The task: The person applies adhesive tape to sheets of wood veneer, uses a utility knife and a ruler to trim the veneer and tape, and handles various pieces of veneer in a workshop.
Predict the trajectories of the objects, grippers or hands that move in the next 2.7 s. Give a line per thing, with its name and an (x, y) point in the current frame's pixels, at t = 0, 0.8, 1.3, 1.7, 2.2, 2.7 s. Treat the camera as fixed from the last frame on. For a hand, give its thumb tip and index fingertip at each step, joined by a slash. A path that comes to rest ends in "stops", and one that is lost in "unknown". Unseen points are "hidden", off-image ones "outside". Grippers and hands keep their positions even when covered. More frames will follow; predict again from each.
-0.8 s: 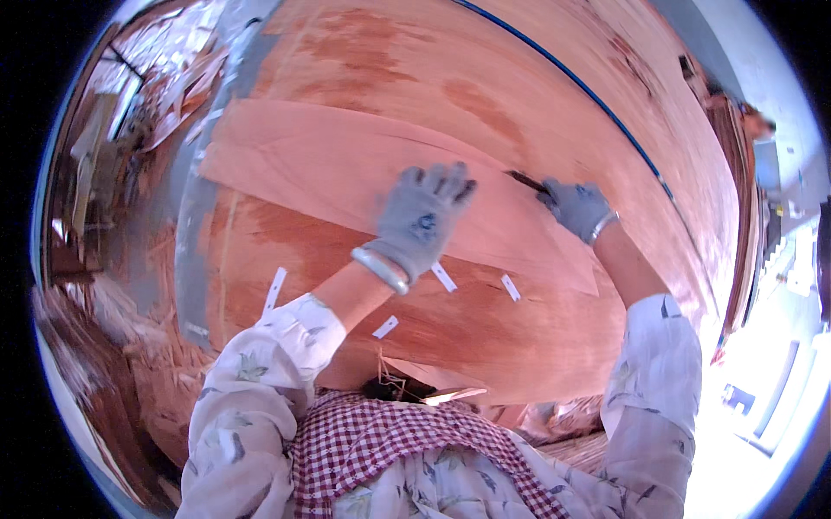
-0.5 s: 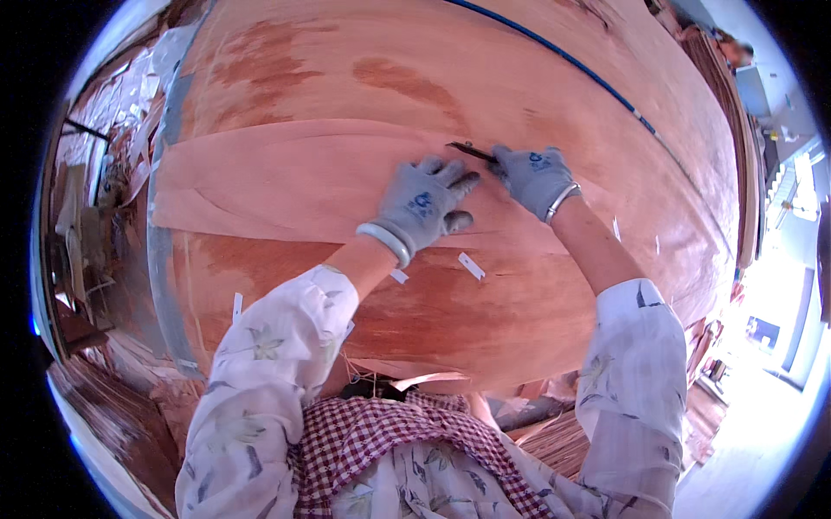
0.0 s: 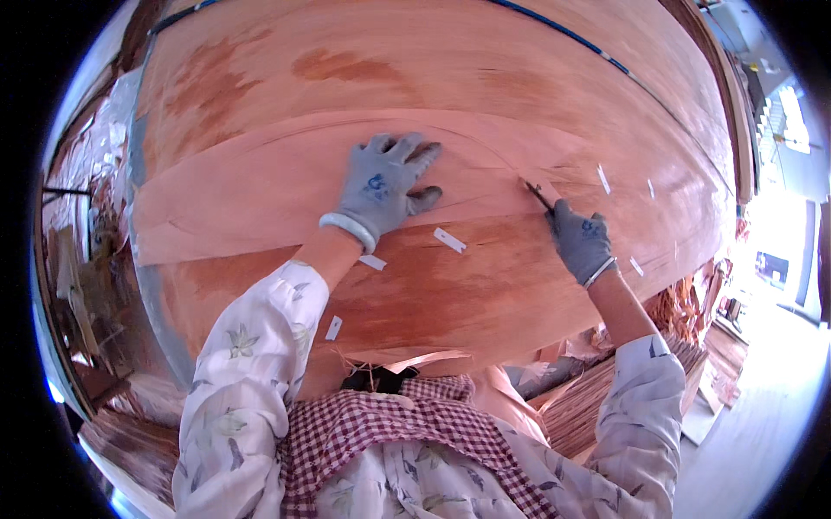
dark utility knife: (539, 196) (546, 126) (485, 147) (430, 169) (446, 147) (386, 147)
long curved veneer strip: (415, 115) (444, 127) (339, 155) (304, 169) (167, 424) hidden
left hand: (434, 193)/(435, 149) (431, 195)/(431, 151) (427, 196)/(426, 157) (298, 154)/(271, 98) (223, 450)/(223, 441) (278, 435)/(276, 423)
right hand: (551, 221)/(560, 219) (545, 147)/(545, 125) (499, 319)/(473, 291) (434, 185)/(439, 177) (436, 171)/(449, 165) (384, 179)/(395, 172)

